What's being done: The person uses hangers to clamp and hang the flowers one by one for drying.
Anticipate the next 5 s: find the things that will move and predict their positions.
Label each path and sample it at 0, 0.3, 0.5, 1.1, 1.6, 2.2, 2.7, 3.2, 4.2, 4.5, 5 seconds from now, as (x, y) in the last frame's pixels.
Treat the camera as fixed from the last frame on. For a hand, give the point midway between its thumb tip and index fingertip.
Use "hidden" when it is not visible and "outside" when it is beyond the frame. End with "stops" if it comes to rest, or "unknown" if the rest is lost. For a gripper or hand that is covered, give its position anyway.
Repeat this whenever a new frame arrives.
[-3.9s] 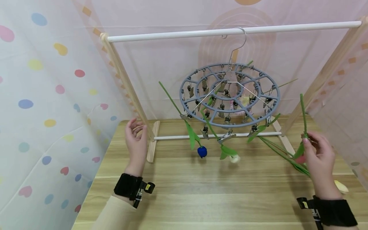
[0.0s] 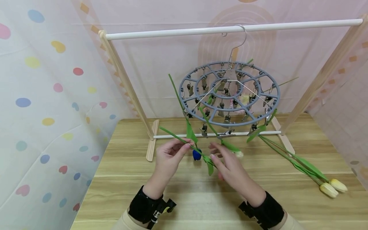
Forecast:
pink tulip: (195, 149) (194, 148) (194, 149) (190, 148) (187, 146) (187, 141) stops
left hand: (181, 143) (179, 142) (178, 143) (175, 141) (172, 138) (173, 133) stops
right hand: (201, 148) (198, 137) (196, 131) (190, 131) (189, 131) (192, 132) stops

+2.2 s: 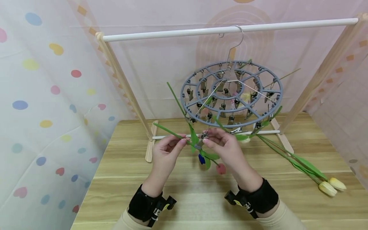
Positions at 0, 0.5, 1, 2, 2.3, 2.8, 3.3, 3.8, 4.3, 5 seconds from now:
pink tulip: (191, 144) (195, 145) (193, 144) (194, 143) (194, 143) (194, 143) (195, 144) (200, 141) (202, 135) (202, 135)
left hand: (177, 138) (178, 138) (176, 138) (176, 136) (177, 136) (178, 137) (178, 137) (176, 139) (175, 141) (156, 141)
right hand: (196, 136) (197, 137) (198, 136) (198, 136) (198, 136) (198, 136) (198, 136) (203, 140) (212, 168) (256, 154)

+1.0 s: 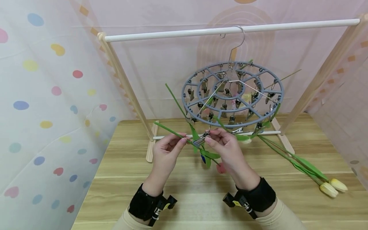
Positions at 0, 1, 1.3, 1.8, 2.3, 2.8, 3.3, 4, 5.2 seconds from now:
pink tulip: (194, 144) (194, 143) (194, 143) (194, 143) (196, 144) (200, 141) (203, 136) stops
left hand: (177, 138) (177, 136) (178, 135) (179, 136) (179, 137) (177, 138) (176, 141) (157, 140) (133, 124)
right hand: (199, 136) (199, 136) (199, 136) (199, 136) (199, 136) (203, 140) (213, 168) (257, 154) (282, 142)

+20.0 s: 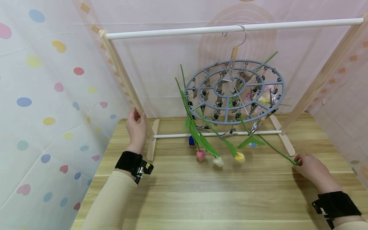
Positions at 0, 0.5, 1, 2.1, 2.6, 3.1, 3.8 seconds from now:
pale yellow tulip: (295, 163) (295, 165) (302, 165) (306, 157) (299, 152) (272, 150) (229, 157)
left hand: (134, 110) (134, 110) (135, 111) (133, 110) (133, 115) (163, 127) (187, 147)
right hand: (284, 163) (285, 164) (292, 164) (295, 156) (287, 151) (265, 153) (230, 160)

